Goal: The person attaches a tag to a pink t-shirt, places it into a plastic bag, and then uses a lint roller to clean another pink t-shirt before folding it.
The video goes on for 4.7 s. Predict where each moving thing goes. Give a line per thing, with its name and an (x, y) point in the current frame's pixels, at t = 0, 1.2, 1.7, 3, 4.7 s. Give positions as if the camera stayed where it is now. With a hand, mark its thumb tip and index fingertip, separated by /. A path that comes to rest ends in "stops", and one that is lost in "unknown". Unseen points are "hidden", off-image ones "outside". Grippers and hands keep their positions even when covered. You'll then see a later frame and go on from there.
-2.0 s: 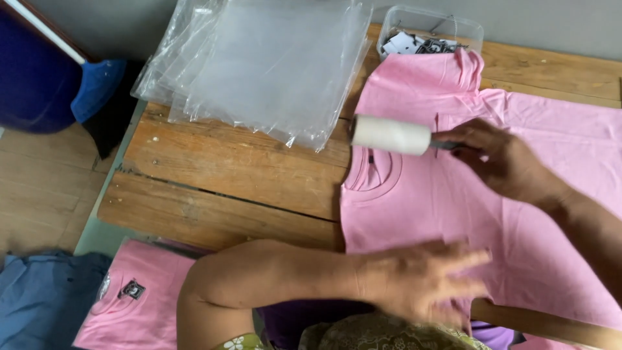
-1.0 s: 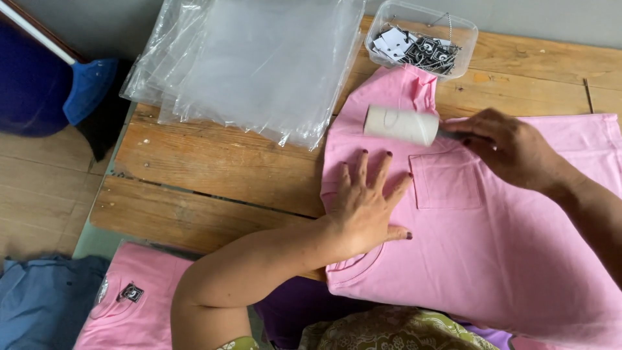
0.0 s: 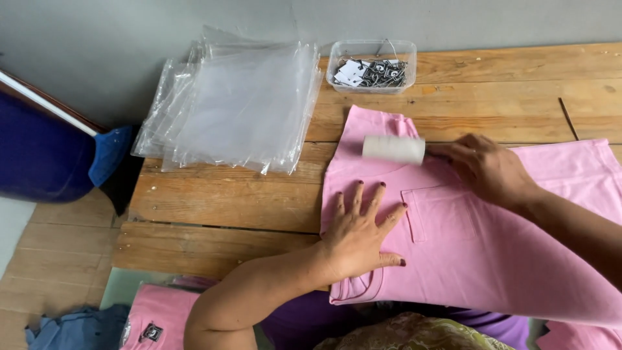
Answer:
pink t-shirt with chest pocket: (471, 238) (445, 227) (445, 227) (445, 227) (508, 8)
white lint roller with dark handle: (394, 150) (512, 123) (605, 125) (562, 93) hidden
left hand: (407, 263)/(405, 203) (359, 183)/(336, 143) (370, 201)/(351, 149) (367, 204)/(349, 151) outside
right hand: (457, 157)/(437, 140) (557, 174)/(543, 153) outside (579, 143)/(599, 139) unknown

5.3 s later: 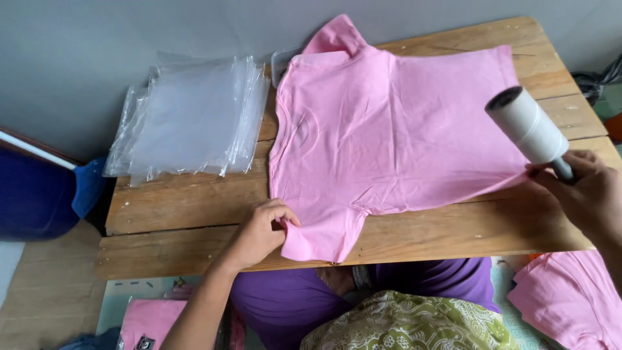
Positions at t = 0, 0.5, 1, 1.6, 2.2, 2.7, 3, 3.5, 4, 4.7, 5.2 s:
pink t-shirt with chest pocket: (389, 131) (397, 145) stops
white lint roller with dark handle: (527, 125) (491, 162) (611, 168) (600, 128) (548, 82) (443, 59) (360, 178) (331, 182) (314, 163) (316, 187) (340, 259)
left hand: (286, 233)/(297, 227) (332, 213)/(335, 182) (355, 213)/(345, 152) (351, 211)/(336, 149) (355, 214)/(336, 144) (369, 265)/(391, 209) (369, 275)/(390, 218) (374, 280)/(390, 225) (378, 271)/(397, 234) (324, 201)/(330, 188) (310, 142)/(310, 127)
right hand: (534, 174)/(541, 161) (526, 231)/(529, 198) (606, 236)/(608, 206) (605, 190)/(615, 161) (570, 135)/(563, 110) (483, 91)/(467, 76) (416, 171)/(397, 156) (377, 160)/(353, 151) (357, 143)/(334, 138) (368, 192)/(347, 178) (383, 221)/(361, 223)

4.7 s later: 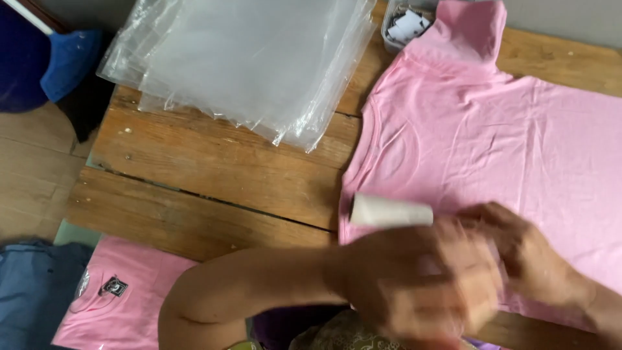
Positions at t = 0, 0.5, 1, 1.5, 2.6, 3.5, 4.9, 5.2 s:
white lint roller with dark handle: (392, 213) (416, 338) (439, 80) (430, 80) outside (586, 112) outside (527, 279)
left hand: (472, 309)/(482, 288) (414, 159)/(420, 137) (417, 232)/(416, 160) (419, 223)/(412, 151) (398, 220)/(385, 143) (382, 249)/(414, 170) (393, 274)/(428, 191) (393, 273)/(431, 188)
right hand: (463, 250)/(445, 225) (493, 316)/(461, 307) (495, 115)/(482, 97) (494, 119)/(483, 95) outside outside/(618, 146) outside outside/(585, 331)

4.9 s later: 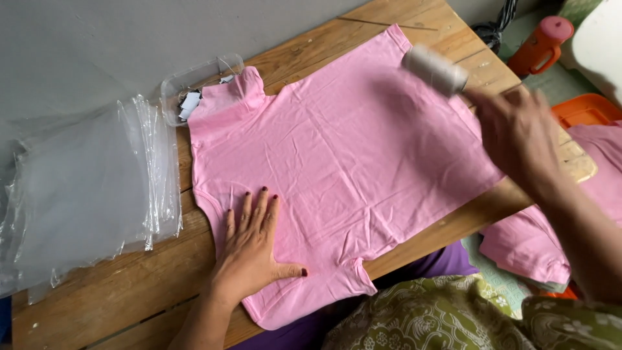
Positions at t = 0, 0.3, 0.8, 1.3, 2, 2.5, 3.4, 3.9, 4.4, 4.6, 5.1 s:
pink t-shirt with chest pocket: (335, 170) (335, 170) (335, 170) (335, 170) (335, 170) (342, 136) (326, 144) (336, 158) (351, 186) (357, 192) (350, 187)
white lint roller with dark handle: (434, 70) (381, 202) (395, 218) (446, 181) (422, 193) (332, 252) (365, 229) (412, 189) (455, 90) (337, 120) (246, 53)
left hand: (306, 270)/(274, 195) (304, 269)/(274, 192) (302, 269)/(273, 192) (302, 268)/(274, 193) (311, 217)/(303, 177) (297, 160)/(288, 124) (276, 196)/(267, 170) (307, 255)/(289, 180) (332, 299)/(334, 233) (288, 211)/(267, 175) (280, 221)/(258, 172)
right hand: (477, 114)/(467, 100) (453, 225)/(433, 209) (474, 249)/(456, 227) (508, 230)/(498, 204) (481, 212)/(473, 197) (388, 231)/(362, 230) (425, 231)/(407, 222) (479, 219)/(461, 202) (494, 129)/(483, 109) (402, 128)/(385, 107) (277, 39)/(281, 36)

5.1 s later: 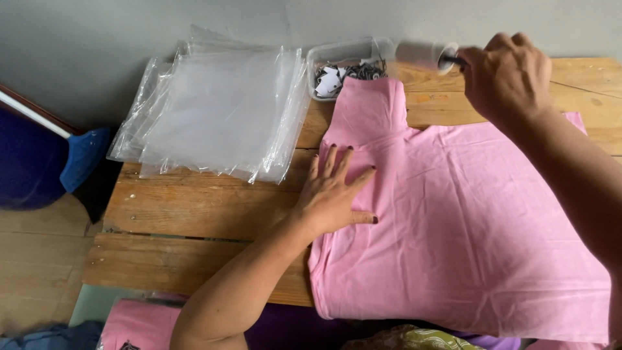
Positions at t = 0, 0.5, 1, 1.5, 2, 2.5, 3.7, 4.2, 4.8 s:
pink t-shirt with chest pocket: (462, 224) (453, 230) (458, 239) stops
white lint roller with dark handle: (426, 55) (378, 158) (338, 168) (405, 163) (423, 204) (553, 125) outside (602, 54) (601, 57)
left hand: (380, 220)/(376, 165) (387, 267)/(369, 201) (387, 271)/(370, 205) (373, 222)/(340, 161) (357, 193)/(323, 146) (362, 199)/(336, 147) (372, 233)/(361, 167) (374, 235)/(362, 169) (318, 146)/(305, 141)
right hand: (467, 56)/(470, 55) (439, 163)/(421, 145) (391, 165)/(374, 153) (460, 178)/(447, 157) (485, 223)/(472, 201) (597, 178)/(589, 158) outside outside (536, 110)/(528, 95)

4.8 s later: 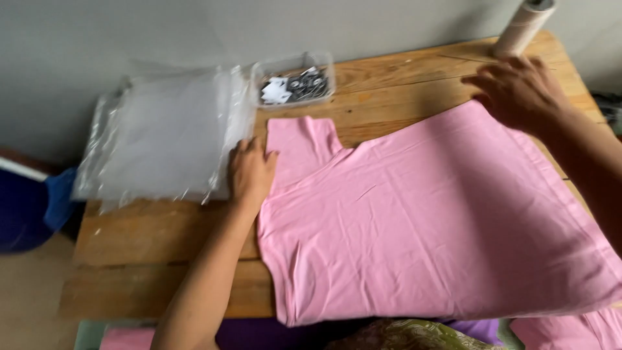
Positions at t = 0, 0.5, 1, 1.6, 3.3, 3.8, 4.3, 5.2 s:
pink t-shirt with chest pocket: (418, 228) (416, 209) (400, 165) (400, 161) (417, 156) (417, 160) stops
left hand: (275, 152)/(263, 148) (259, 84)/(262, 83) (295, 82)/(306, 73) (310, 315)/(314, 311) (309, 182)/(322, 158) (293, 231)/(282, 204) (283, 231)/(277, 212) (423, 279)/(410, 231)
right hand: (476, 91)/(467, 77) (557, 77)/(546, 85) (523, 84)/(528, 64) (548, 235)/(542, 228) unknown

